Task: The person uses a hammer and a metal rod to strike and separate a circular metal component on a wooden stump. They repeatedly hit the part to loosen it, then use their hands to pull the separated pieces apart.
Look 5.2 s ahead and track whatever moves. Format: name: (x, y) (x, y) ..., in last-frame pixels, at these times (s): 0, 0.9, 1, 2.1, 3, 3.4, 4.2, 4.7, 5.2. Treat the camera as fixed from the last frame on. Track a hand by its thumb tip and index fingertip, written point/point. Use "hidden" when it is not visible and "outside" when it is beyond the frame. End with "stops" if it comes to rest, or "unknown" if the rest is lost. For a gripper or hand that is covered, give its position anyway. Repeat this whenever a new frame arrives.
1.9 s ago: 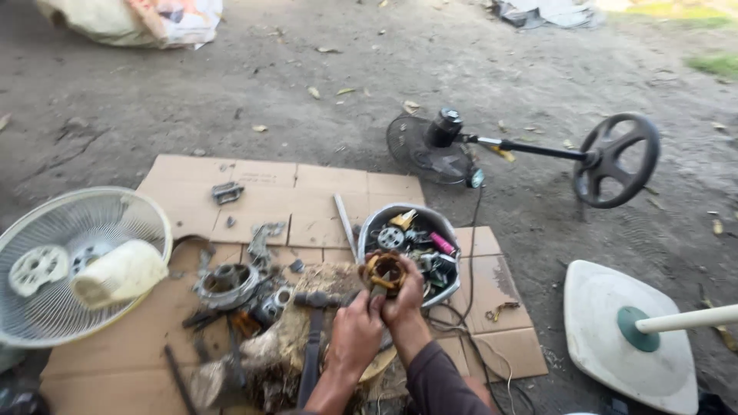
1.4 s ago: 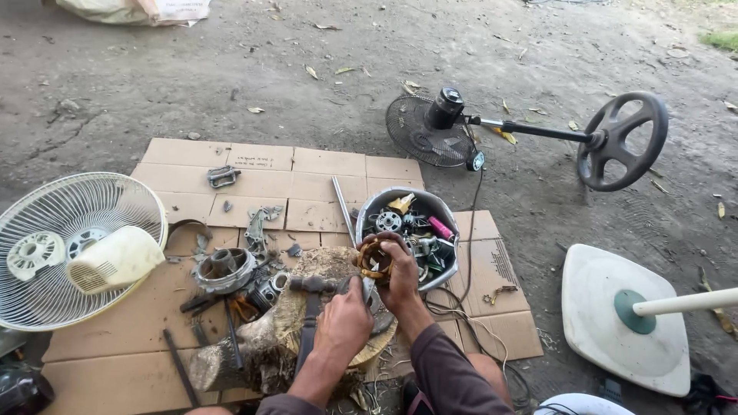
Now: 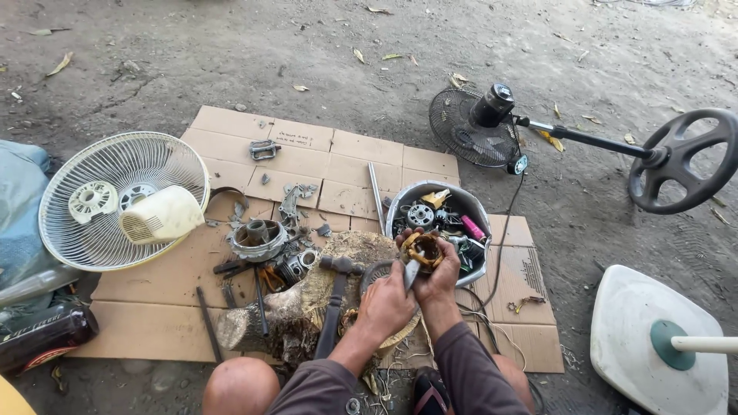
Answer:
motor stator with copper windings: (423, 251) (417, 250) (417, 250) (402, 257) (411, 257) (410, 260) (408, 254) (412, 255) (381, 288)
flat metal knife blade: (409, 277) (400, 271) (402, 270) (395, 279) (389, 268) (390, 268) (389, 259) (354, 241) (360, 246)
left hand: (411, 292)/(406, 277) (400, 280)/(400, 270) (401, 282)/(398, 265) (382, 271)/(396, 266) (396, 271)/(400, 262) (398, 277)/(400, 264) (391, 268)/(397, 255) (375, 247)/(375, 245) (376, 259)/(373, 257)
right hand: (439, 238)/(435, 232) (433, 237)/(430, 229) (434, 238)/(430, 231) (407, 244)/(406, 235) (422, 241)/(414, 232) (423, 245)/(417, 235) (421, 239)/(418, 231) (427, 233)/(422, 232) (375, 256)/(375, 261)

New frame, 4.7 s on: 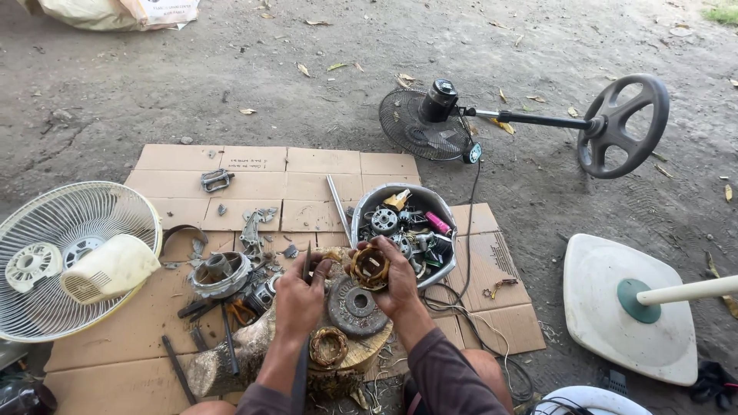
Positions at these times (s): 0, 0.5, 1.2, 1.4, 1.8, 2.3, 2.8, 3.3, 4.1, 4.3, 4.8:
motor stator with copper windings: (369, 265) (346, 304) (401, 262) (361, 277) (364, 273) (387, 263) (380, 262) (377, 257) (377, 264) (380, 264) (384, 258)
flat metal knife blade: (308, 263) (317, 265) (334, 278) (338, 287) (341, 287) (363, 286) (375, 295) (369, 287) (373, 289) stops
left hand: (330, 265)/(330, 262) (335, 276)/(333, 275) (354, 279)/(350, 272) (361, 292)/(358, 277) (350, 297)/(353, 279) (361, 288)/(368, 292) (376, 292)/(382, 304) (370, 293)/(368, 286) (374, 293)/(378, 292) stops
right hand: (380, 241)/(375, 241) (334, 272)/(336, 277) (425, 249)/(410, 244) (384, 263)/(369, 260) (387, 245)/(355, 243) (406, 242)/(393, 242) (392, 251)/(395, 234) (390, 253)/(385, 237) (392, 253)/(390, 242) (394, 252)/(392, 240) (396, 250)/(395, 236)

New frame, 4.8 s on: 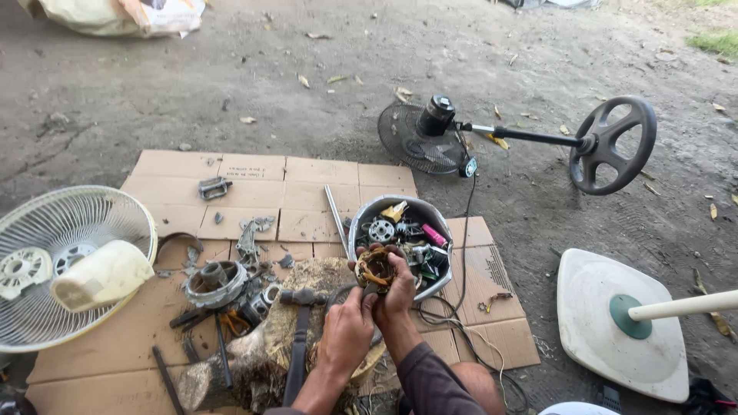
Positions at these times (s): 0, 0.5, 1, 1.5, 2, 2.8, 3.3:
motor stator with copper windings: (377, 267) (380, 263) (383, 262) (387, 258) (388, 257) (384, 265) (372, 267)
flat metal knife blade: (369, 295) (360, 294) (370, 291) (374, 293) (376, 290) (375, 293) (353, 289)
left hand: (370, 302)/(372, 304) (367, 299)/(354, 295) (369, 298)/(366, 300) (380, 308)/(382, 297) (374, 306)/(375, 297) (369, 292)/(374, 316) (363, 295)/(360, 299)
right hand: (389, 259)/(389, 246) (392, 253)/(391, 239) (394, 254)/(395, 240) (401, 250)/(396, 227) (403, 249)/(403, 233) (399, 255)/(397, 239) (381, 256)/(381, 250)

